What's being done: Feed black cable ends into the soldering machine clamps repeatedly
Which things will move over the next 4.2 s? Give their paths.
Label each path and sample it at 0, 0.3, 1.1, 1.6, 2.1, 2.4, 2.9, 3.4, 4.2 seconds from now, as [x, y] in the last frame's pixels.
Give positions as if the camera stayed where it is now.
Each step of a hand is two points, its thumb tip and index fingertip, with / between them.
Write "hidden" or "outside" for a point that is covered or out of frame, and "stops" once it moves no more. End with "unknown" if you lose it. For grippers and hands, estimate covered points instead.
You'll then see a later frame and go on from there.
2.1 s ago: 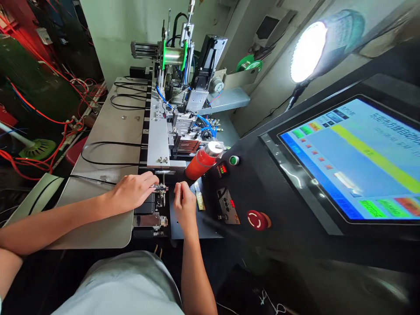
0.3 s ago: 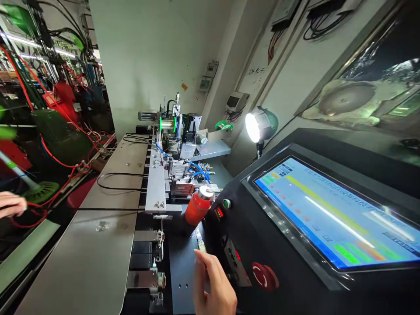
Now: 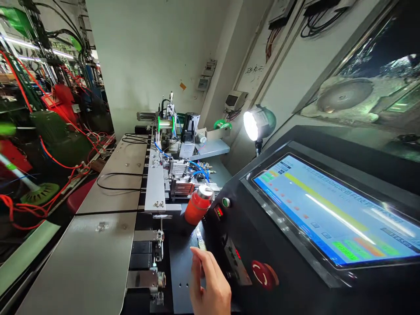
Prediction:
black cable: [79, 214] [79, 218] [81, 226] [83, 230] [78, 225] [75, 225] [76, 224] [73, 221] [72, 219]

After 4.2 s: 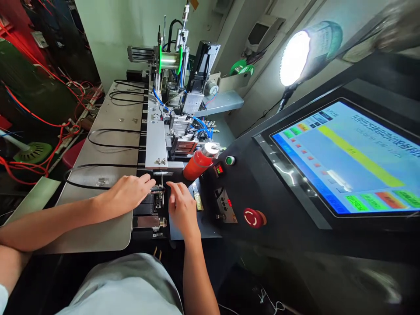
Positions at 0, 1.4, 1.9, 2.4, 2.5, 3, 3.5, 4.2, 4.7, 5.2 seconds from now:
black cable: [66, 177] [81, 155] stops
black cable: hidden hidden hidden hidden [93, 200] [60, 205] [55, 205] [55, 194] stops
left hand: [148, 189]/[148, 188] [74, 172]/[69, 173] [44, 145]/[45, 149] [172, 204]/[170, 208] [171, 205]/[169, 209] [168, 197]/[164, 203] [165, 192]/[160, 199] [159, 188]/[155, 194] stops

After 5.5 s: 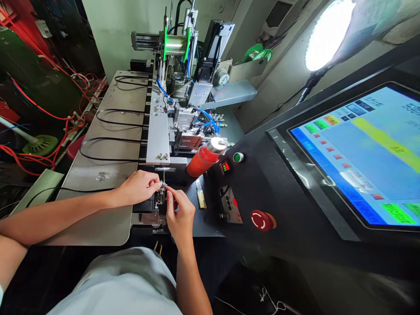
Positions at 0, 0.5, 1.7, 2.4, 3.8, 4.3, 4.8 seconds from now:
black cable: [56, 188] [55, 189] [58, 183] [58, 183] hidden [29, 170] [67, 177]
left hand: [160, 184]/[156, 191] [160, 184]/[157, 191] [151, 184]/[150, 185] [151, 185]/[148, 187] unknown
right hand: [170, 193]/[162, 188] [170, 181]/[170, 192] [176, 193]/[165, 184] [211, 216]/[206, 207] unknown

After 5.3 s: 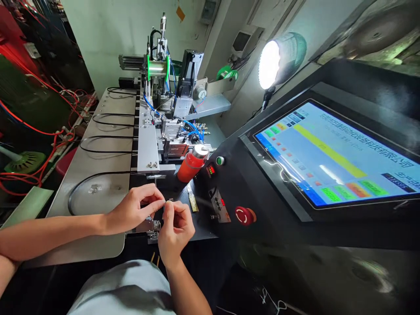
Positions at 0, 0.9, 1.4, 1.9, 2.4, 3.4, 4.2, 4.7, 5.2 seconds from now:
black cable: [69, 198] [60, 191] [60, 191] [55, 186] [60, 180] [54, 188] [71, 172] [70, 165] [70, 165]
left hand: [165, 202]/[161, 208] [153, 190]/[147, 199] [153, 190]/[148, 198] [148, 193]/[153, 194] [149, 195]/[152, 196] [140, 192]/[138, 194] [124, 183]/[125, 182] unknown
right hand: [168, 204]/[165, 212] [175, 198]/[173, 207] [160, 187]/[163, 199] [160, 188]/[161, 198] [161, 187]/[162, 198] [171, 194]/[164, 189] [193, 212]/[190, 205] unknown

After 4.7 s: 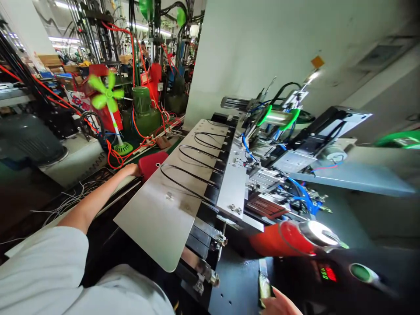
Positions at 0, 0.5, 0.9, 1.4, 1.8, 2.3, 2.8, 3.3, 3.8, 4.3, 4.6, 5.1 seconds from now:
black cable: hidden [147, 144] [165, 186] [160, 187] [161, 188] [149, 181] stops

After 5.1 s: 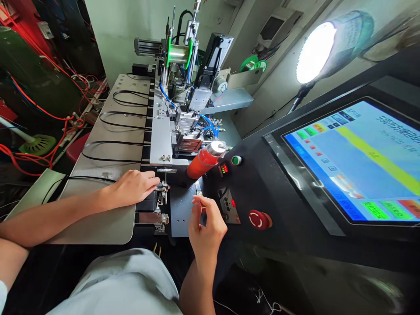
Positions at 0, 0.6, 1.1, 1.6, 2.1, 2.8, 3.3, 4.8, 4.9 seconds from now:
black cable: [66, 178] [62, 159] [57, 157] [77, 164] [80, 175] [80, 182] [74, 175] [75, 173] [72, 171]
left hand: [154, 185]/[149, 187] [50, 143]/[45, 151] outside [154, 165]/[158, 165] [170, 198]/[170, 201] [172, 190]/[166, 198] [164, 182]/[156, 190] [164, 183]/[157, 190] [163, 183]/[158, 186]
right hand: [199, 202]/[191, 200] [203, 202]/[199, 199] [200, 201]/[196, 198] [205, 207]/[198, 204] [178, 202]/[175, 206] [176, 193]/[172, 202] [189, 191]/[185, 198] [170, 180]/[172, 191] [171, 181]/[171, 192]

